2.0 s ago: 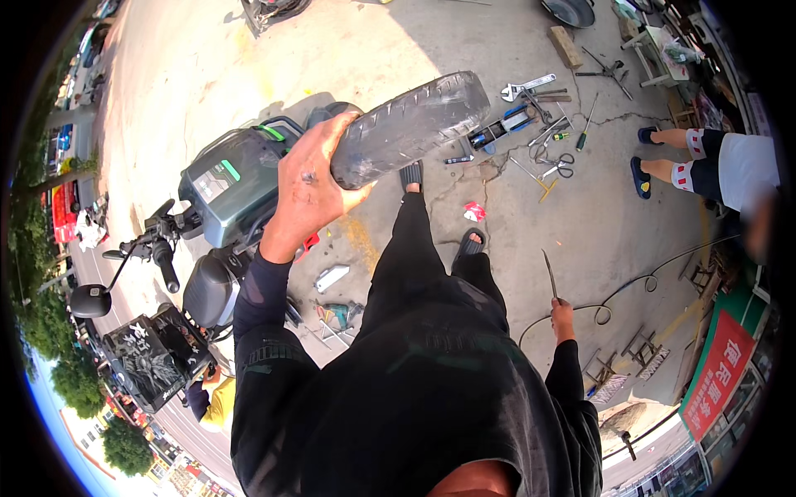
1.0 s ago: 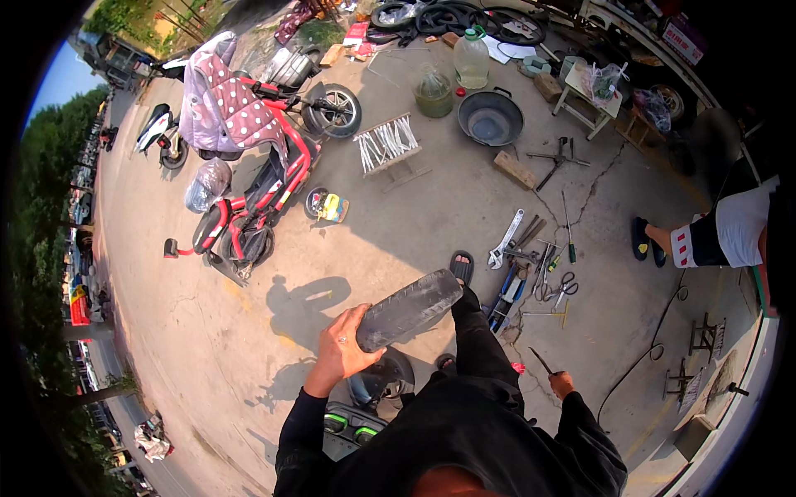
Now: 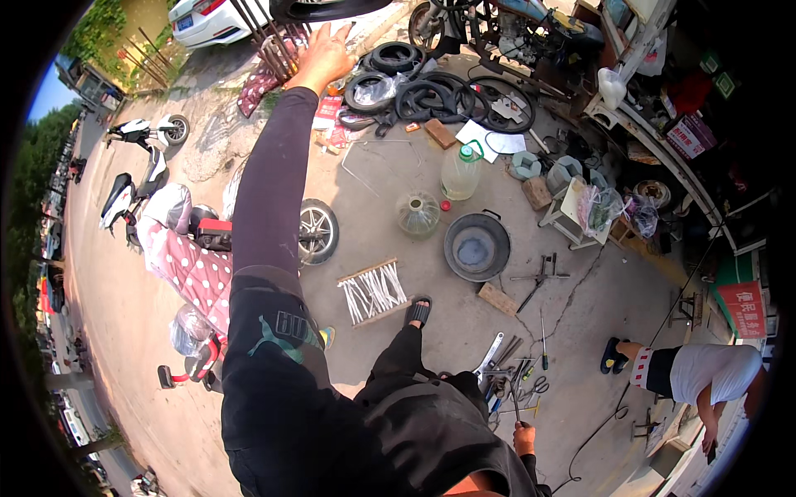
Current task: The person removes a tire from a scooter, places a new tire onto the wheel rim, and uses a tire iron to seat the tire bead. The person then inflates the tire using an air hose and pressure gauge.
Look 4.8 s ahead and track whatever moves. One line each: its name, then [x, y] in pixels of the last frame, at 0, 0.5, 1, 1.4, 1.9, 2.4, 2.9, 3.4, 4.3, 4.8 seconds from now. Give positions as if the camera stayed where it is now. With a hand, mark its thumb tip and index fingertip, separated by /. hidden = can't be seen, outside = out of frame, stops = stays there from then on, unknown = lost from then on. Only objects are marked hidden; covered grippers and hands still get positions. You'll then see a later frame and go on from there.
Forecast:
worn gray-black tire: [331, 6] [340, 56] [296, 99] stops
dark steel tire iron: [516, 408] [492, 429] [499, 411] [455, 461] [414, 468] [379, 485] outside outside outside outside
left hand: [354, 64]/[348, 32] [323, 396]/[315, 392] [337, 342]/[328, 326] [326, 334]/[316, 320] [497, 362]/[493, 391] [497, 449]/[507, 446] [472, 441]/[476, 435] outside/[538, 492] outside outside
right hand: [516, 424]/[515, 424] [495, 440]/[494, 444] [499, 425]/[500, 424] [454, 470]/[450, 474] [395, 476]/[392, 476] [368, 490]/[364, 487] outside outside outside outside

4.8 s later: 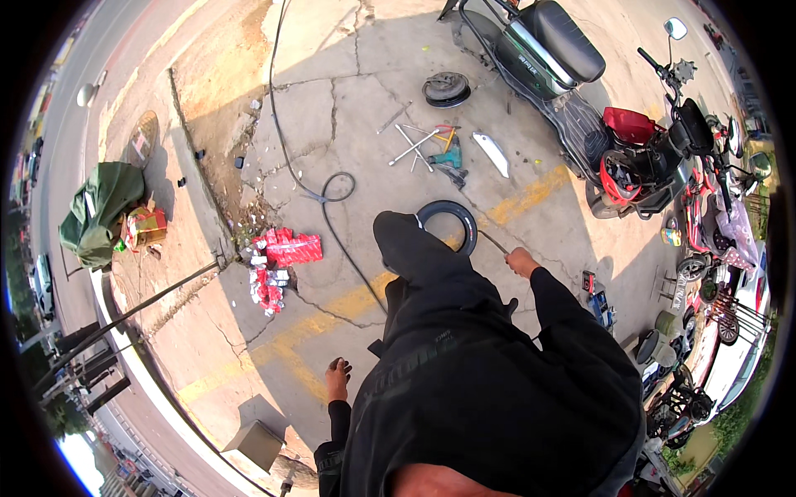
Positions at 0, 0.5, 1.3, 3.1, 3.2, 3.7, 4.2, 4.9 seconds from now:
new black tire: [445, 229] [445, 229] [445, 229] [445, 229] [446, 232] [405, 174] [406, 96] [405, 94]
dark steel tire iron: [495, 244] [462, 208] hidden [389, 179] stops
left hand: [340, 360]/[342, 358] [274, 288]/[276, 289] [234, 86]/[235, 90] [359, 110]/[366, 111] [365, 115]/[370, 117] [376, 110]/[385, 111] [383, 94]/[368, 92] [384, 83]/[372, 81]
right hand: [504, 254]/[509, 264] [456, 210]/[464, 220] [411, 209]/[401, 213] [424, 202]/[431, 221] [430, 211]/[435, 232] [379, 172]/[390, 180] [370, 101]/[387, 101] [398, 89]/[397, 112]

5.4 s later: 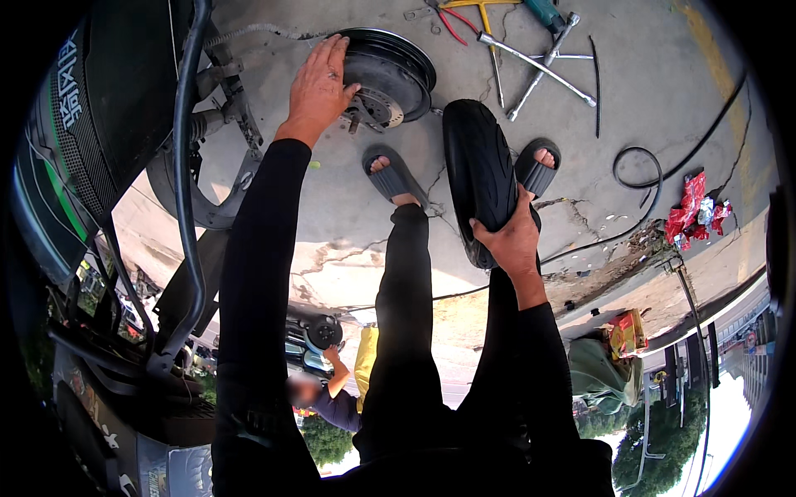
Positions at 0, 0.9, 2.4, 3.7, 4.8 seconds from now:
new black tire: [481, 180] [499, 190] [489, 210] stops
black wheel rim with hub motor: [379, 80] [379, 116] [403, 120] [401, 124] [388, 133]
left hand: [359, 84]/[348, 43] [368, 126]/[329, 106] [419, 151]/[369, 125] [402, 175]/[361, 147] [385, 178]/[351, 146]
right hand: [478, 222]/[521, 185] [480, 231]/[525, 200] [473, 226]/[529, 219] [478, 206]/[529, 200] [483, 208]/[532, 200]

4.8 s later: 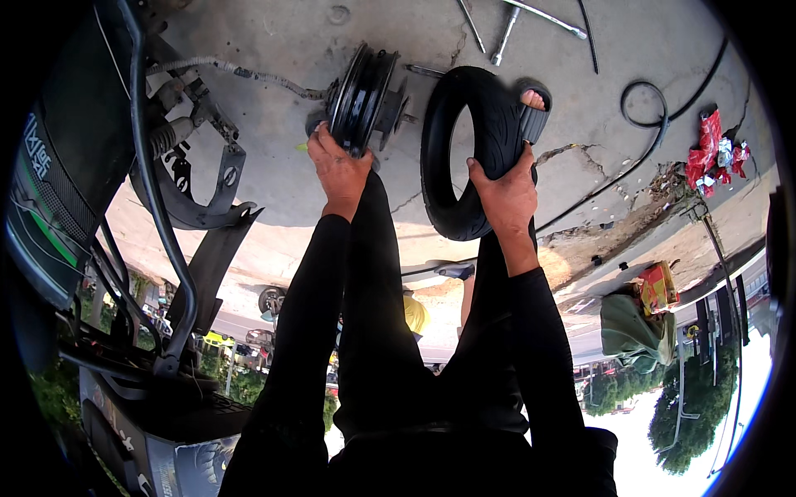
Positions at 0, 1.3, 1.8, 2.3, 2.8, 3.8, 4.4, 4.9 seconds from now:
new black tire: [473, 152] [468, 147] [462, 152] [391, 104] [391, 95] [367, 85] [355, 85] [379, 74]
black wheel rim with hub motor: [363, 99] [370, 72] [352, 82] [295, 139] [325, 121] [327, 103] [320, 109] [346, 93]
left hand: [368, 145]/[323, 120] [381, 119]/[343, 100] [363, 120]/[317, 107] [315, 181]/[269, 182] [351, 169]/[300, 165] [345, 127]/[317, 136] [302, 109]/[307, 128] [349, 95]/[347, 115]
right hand: [474, 159]/[530, 143] [465, 160]/[525, 145] [461, 167]/[515, 154] [388, 158]/[444, 118] [384, 147]/[440, 108] [377, 133]/[430, 103] [358, 134]/[394, 82] [395, 128]/[429, 92]

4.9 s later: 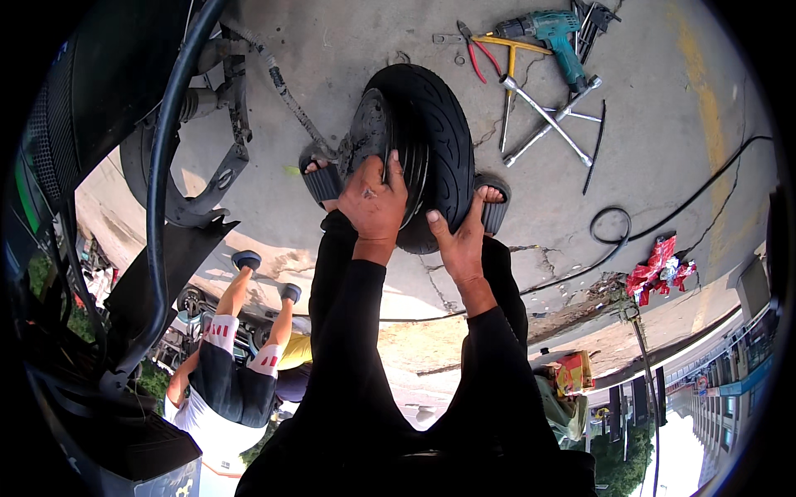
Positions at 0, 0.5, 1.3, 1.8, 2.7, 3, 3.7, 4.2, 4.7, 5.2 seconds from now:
new black tire: [425, 152] [414, 159] [403, 146] [399, 139] [411, 116] [427, 113] [402, 115] [422, 107] [425, 95] [343, 142]
black wheel rim with hub motor: [386, 155] [377, 161] [362, 163] [366, 149] [371, 121] [387, 117] [363, 114] [382, 113] [399, 93] [346, 130]
left hand: [388, 159]/[377, 177] [377, 162]/[363, 185] [371, 158]/[362, 175] [382, 125]/[356, 109] [410, 119]/[383, 86] [441, 121]/[420, 86] [396, 88]/[371, 60] [436, 109]/[424, 77] [466, 102]/[450, 69] [332, 160]/[300, 138]
right hand: [424, 213]/[460, 187] [416, 151]/[433, 130] [437, 108]/[422, 111] [431, 84]/[406, 93] [464, 66]/[435, 70] [489, 79]/[463, 76] [467, 89]/[447, 80] [509, 91]/[467, 84] [513, 115]/[488, 112] [350, 207]/[369, 166]

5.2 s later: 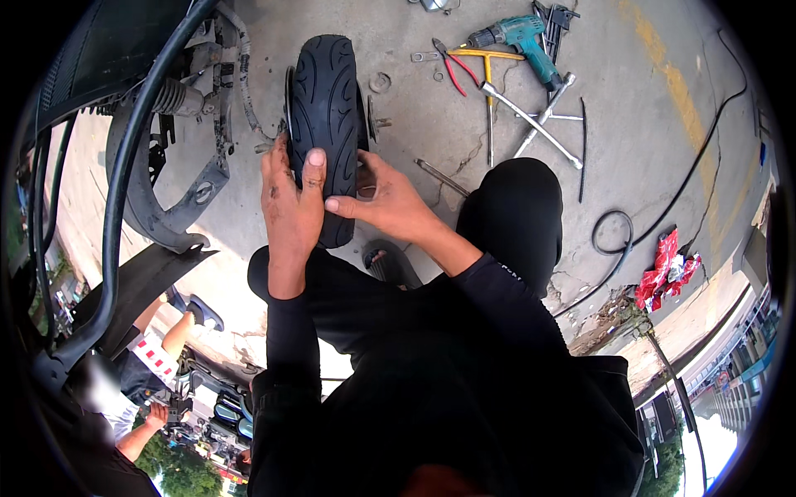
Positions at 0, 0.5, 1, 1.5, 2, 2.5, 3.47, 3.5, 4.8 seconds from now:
new black tire: [326, 137] [307, 165] [290, 165] [292, 167] [282, 165] [282, 166] [285, 165] [284, 165] [287, 175]
black wheel rim with hub motor: [330, 124] [339, 160] [306, 172] [305, 171] [291, 164] [292, 165] [295, 163] [293, 163] [295, 173]
shiny steel tire iron: [444, 179] [444, 179] [444, 179] [435, 171] [440, 155] [421, 165] [372, 164] [371, 163] [356, 125]
left hand: [314, 148]/[283, 138] [289, 178]/[257, 163] [241, 167]/[213, 159] [224, 162]/[211, 153] [200, 165]/[201, 152] [204, 167]/[196, 154] [200, 164]/[190, 149] [199, 165]/[189, 151] [233, 154]/[203, 134]
right hand: [332, 204]/[354, 172] [288, 245]/[321, 203] [406, 145]/[415, 127] [446, 187]/[453, 179] [454, 176]/[460, 167] [444, 177]/[442, 170] [406, 171]/[412, 168] [405, 172]/[410, 168] [381, 121]/[376, 116]

